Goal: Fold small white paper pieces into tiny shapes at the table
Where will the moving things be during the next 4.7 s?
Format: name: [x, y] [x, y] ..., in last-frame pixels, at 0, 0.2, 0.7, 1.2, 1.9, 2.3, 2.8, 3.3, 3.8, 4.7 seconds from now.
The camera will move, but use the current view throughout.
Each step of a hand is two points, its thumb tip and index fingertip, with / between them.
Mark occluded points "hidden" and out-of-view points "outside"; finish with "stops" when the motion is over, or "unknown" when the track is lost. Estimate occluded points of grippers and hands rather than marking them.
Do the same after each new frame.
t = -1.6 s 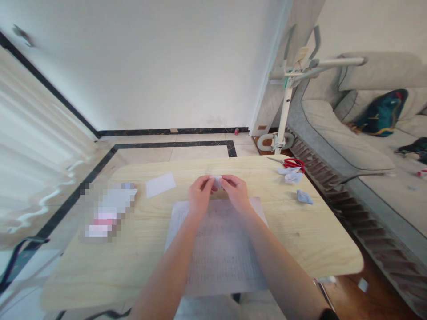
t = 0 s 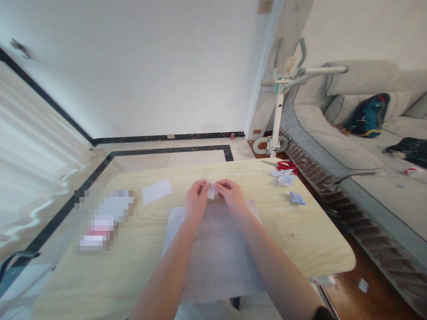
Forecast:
right hand: [215, 185]/[216, 187] [216, 184]/[216, 186] [222, 181]/[222, 184] [216, 185]/[221, 190] [216, 185]/[219, 188] [216, 185]/[217, 196] stops

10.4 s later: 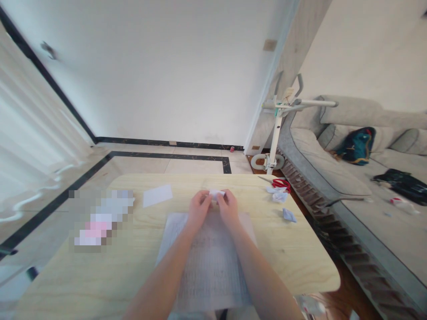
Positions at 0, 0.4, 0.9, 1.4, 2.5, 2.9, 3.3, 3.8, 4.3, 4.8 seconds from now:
right hand: [218, 195]/[218, 198] [216, 195]/[214, 197] [216, 195]/[214, 196] [219, 193]/[216, 196] [216, 196]/[213, 195] [217, 194]/[215, 192] [217, 194]/[216, 197] [213, 197]/[213, 201] [215, 195]/[212, 191] [215, 198]/[214, 189]

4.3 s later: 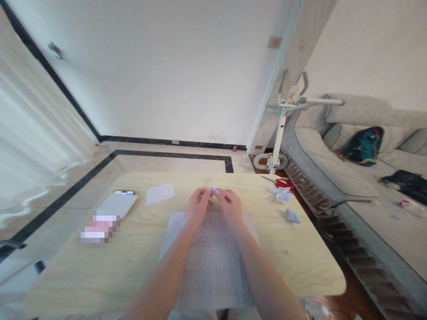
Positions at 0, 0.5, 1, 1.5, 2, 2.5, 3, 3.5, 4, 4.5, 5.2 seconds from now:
left hand: [211, 191]/[211, 193] [209, 192]/[210, 191] [209, 192]/[211, 195] [206, 194]/[209, 197] [206, 194]/[210, 196] [211, 195]/[215, 198] [210, 195]/[214, 194] [211, 192]/[214, 192] [211, 192]/[213, 190] [212, 194]/[214, 188] [219, 196]/[217, 193]

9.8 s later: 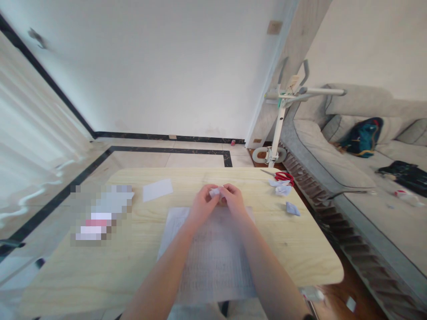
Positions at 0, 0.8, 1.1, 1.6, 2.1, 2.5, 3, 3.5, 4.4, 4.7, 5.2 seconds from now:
left hand: [219, 195]/[218, 189] [215, 191]/[217, 189] [215, 191]/[216, 189] [215, 192]/[219, 191] [214, 191]/[216, 191] [214, 192]/[215, 191] [213, 191]/[215, 190] stops
right hand: [220, 188]/[222, 194] [219, 188]/[220, 194] [218, 189]/[220, 195] [220, 189]/[223, 195] [218, 191]/[222, 198] [214, 193]/[214, 200] [215, 192]/[214, 198] [214, 195]/[216, 201] [213, 196]/[210, 198] stops

